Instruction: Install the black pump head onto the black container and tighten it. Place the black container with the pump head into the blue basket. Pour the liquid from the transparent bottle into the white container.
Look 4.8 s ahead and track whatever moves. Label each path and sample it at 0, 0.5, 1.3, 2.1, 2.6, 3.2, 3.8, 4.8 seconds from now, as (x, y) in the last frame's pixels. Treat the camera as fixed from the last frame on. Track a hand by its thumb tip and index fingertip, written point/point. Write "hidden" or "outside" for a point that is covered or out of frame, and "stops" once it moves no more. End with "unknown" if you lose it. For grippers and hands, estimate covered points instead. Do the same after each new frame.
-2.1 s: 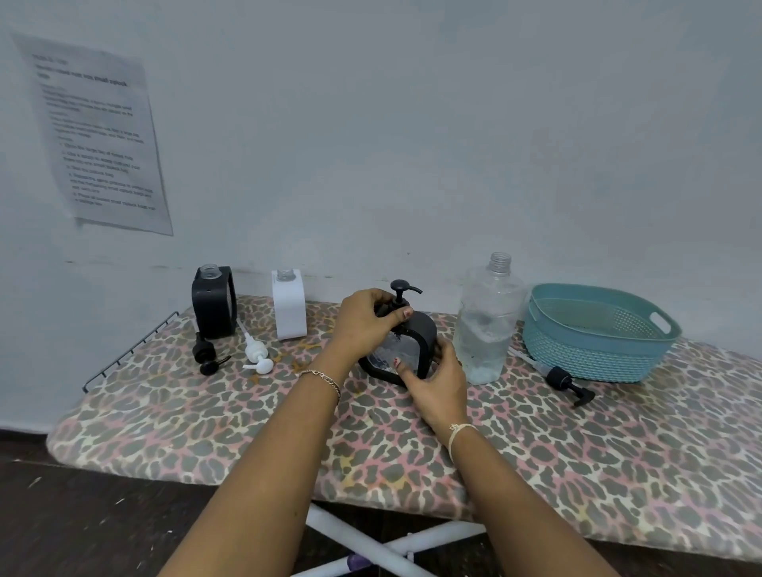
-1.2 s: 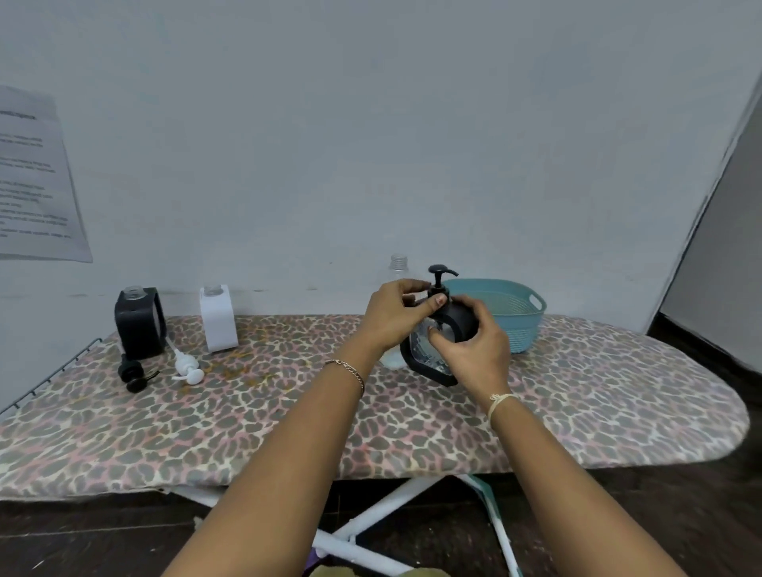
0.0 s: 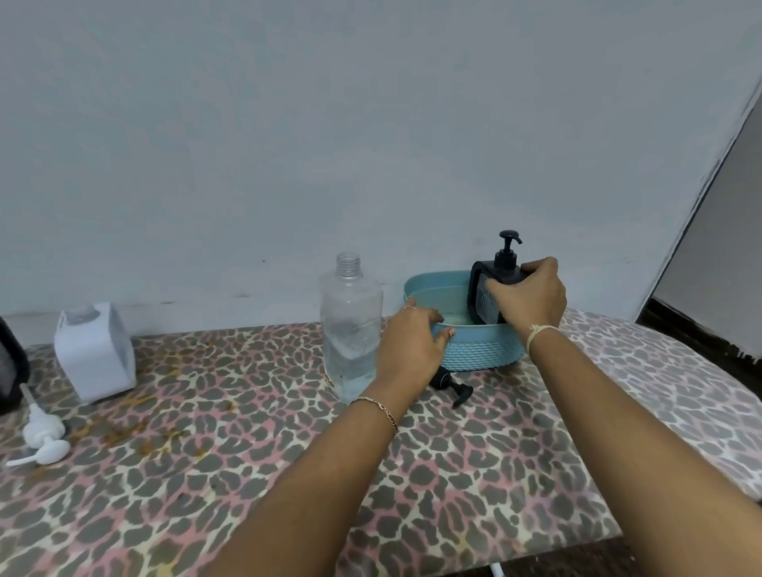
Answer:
white container: (96, 352) (96, 352) (96, 352) (96, 352) (93, 342) (207, 370) (250, 373) (223, 364)
transparent plastic bottle: (352, 328) (352, 328) (352, 328) (352, 328) (352, 328) (352, 328) (352, 328) (315, 326)
left hand: (452, 323)/(439, 310) (452, 323)/(438, 323) (378, 370)/(372, 339) (124, 366)/(35, 353) (123, 354)/(89, 346) (209, 385)/(183, 350) (261, 382)/(223, 354) (242, 379)/(197, 362)
right hand: (487, 279)/(522, 271) (493, 300)/(522, 290) (424, 331)/(455, 329) (200, 377)/(204, 375) (207, 368)/(207, 365) (235, 378)/(264, 356) (318, 372)/(358, 315) (313, 352)/(321, 290)

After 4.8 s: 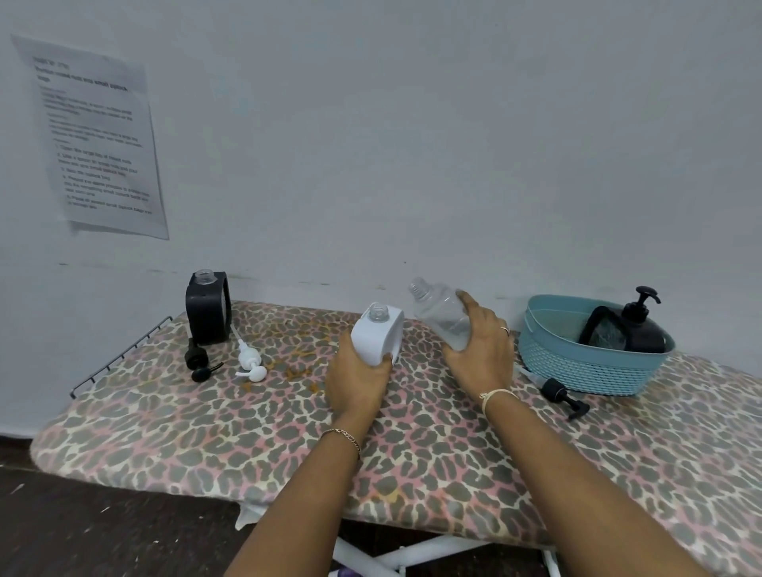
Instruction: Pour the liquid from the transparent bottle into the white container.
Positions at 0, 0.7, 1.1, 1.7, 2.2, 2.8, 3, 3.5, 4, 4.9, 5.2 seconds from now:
left hand: (392, 351)/(360, 331) (391, 356)/(358, 339) (391, 357)/(358, 338) (391, 356)/(358, 339) (391, 356)/(358, 338) (391, 358)/(358, 338) (391, 360)/(357, 339) (393, 367)/(360, 336) (392, 371)/(358, 334) (386, 379)/(357, 338) (387, 376)/(357, 337)
right hand: (447, 342)/(463, 292) (454, 348)/(445, 286) (461, 343)/(444, 284) (471, 341)/(443, 284) (476, 333)/(442, 280) stops

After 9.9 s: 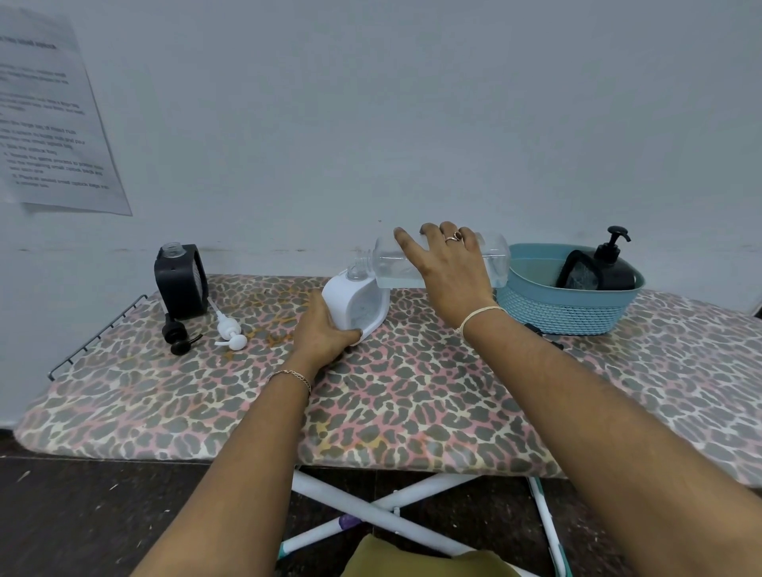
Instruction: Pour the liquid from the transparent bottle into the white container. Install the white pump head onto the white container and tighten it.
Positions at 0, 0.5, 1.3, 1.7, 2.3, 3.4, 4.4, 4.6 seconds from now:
transparent plastic bottle: (435, 261) (434, 260) (434, 260) (434, 259) (438, 274) (444, 278) stops
left hand: (363, 333)/(332, 289) (362, 333)/(332, 288) (363, 335)/(333, 294) (363, 335)/(332, 295) (362, 334)/(333, 295) (361, 337)/(333, 289) (257, 333)/(234, 312) (245, 328)/(233, 311)
right hand: (449, 278)/(408, 228) (451, 279)/(408, 229) (452, 279)/(408, 228) (451, 278)/(408, 227) (450, 290)/(419, 237) (416, 283)/(463, 258) (322, 332)/(395, 287) (322, 332)/(392, 285)

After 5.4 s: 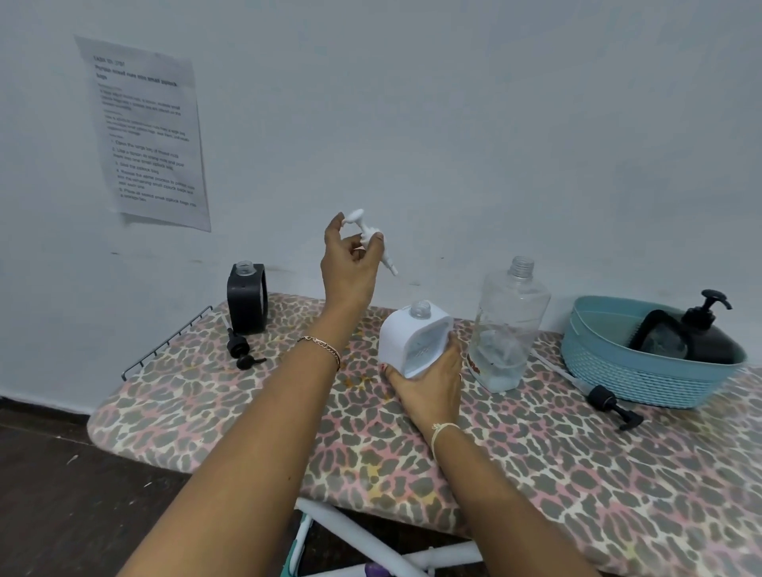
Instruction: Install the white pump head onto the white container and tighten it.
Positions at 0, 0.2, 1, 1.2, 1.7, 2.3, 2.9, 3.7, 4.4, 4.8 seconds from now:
white container: (416, 340) (415, 340) (418, 340) (418, 341) (418, 341) (418, 341) (419, 341) (415, 339) (425, 340) (426, 354)
white pump head: (370, 236) (388, 237) (429, 286) (425, 291) (426, 292) (424, 292) (424, 292) (426, 293) (431, 296) (428, 300)
left hand: (376, 233)/(343, 214) (393, 233)/(359, 206) (433, 290)/(427, 256) (446, 297)/(427, 268) (443, 300)/(410, 281) (426, 302)/(426, 284) (446, 299)/(415, 293) (433, 305)/(424, 299) (441, 308)/(424, 302) (440, 312)/(416, 302)
right hand: (382, 364)/(446, 329) (383, 363)/(447, 328) (382, 362)/(449, 326) (382, 363)/(449, 327) (381, 363)/(448, 327) (381, 369)/(441, 330) (381, 370)/(442, 333) (382, 363)/(445, 330) (395, 361)/(432, 346) (417, 366)/(437, 341)

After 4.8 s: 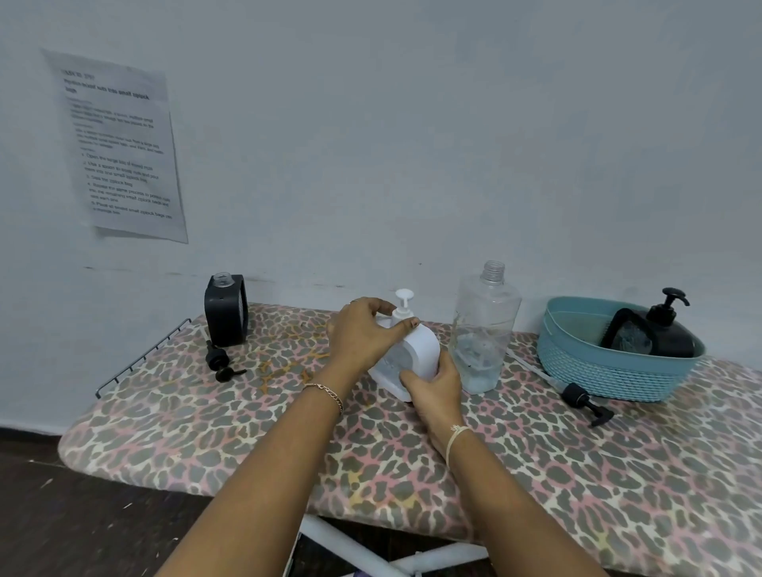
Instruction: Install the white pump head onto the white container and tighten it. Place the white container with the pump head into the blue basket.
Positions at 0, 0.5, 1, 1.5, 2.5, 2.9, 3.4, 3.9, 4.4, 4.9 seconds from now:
white container: (405, 359) (403, 364) (402, 365) (412, 373) (640, 327) (641, 308) (617, 329) (608, 330) (616, 329) (634, 344)
white pump head: (404, 306) (408, 312) (409, 313) (416, 319) (666, 259) (656, 258) (627, 296) (626, 302) (633, 305) (645, 315)
left hand: (417, 317)/(394, 308) (422, 327)/(404, 318) (422, 329)/(408, 318) (429, 332)/(415, 319) (593, 351)/(566, 312) (601, 351)/(572, 312) (593, 341)/(567, 323) (594, 341)/(569, 321) (591, 364)/(572, 322) (469, 366)/(462, 339)
right hand: (397, 371)/(415, 346) (413, 381)/(419, 346) (412, 382)/(417, 346) (404, 375)/(427, 342) (630, 300)/(656, 281) (625, 285)/(661, 279) (602, 316)/(643, 314) (608, 326)/(639, 315) (602, 318)/(649, 320) (501, 370)/(514, 386)

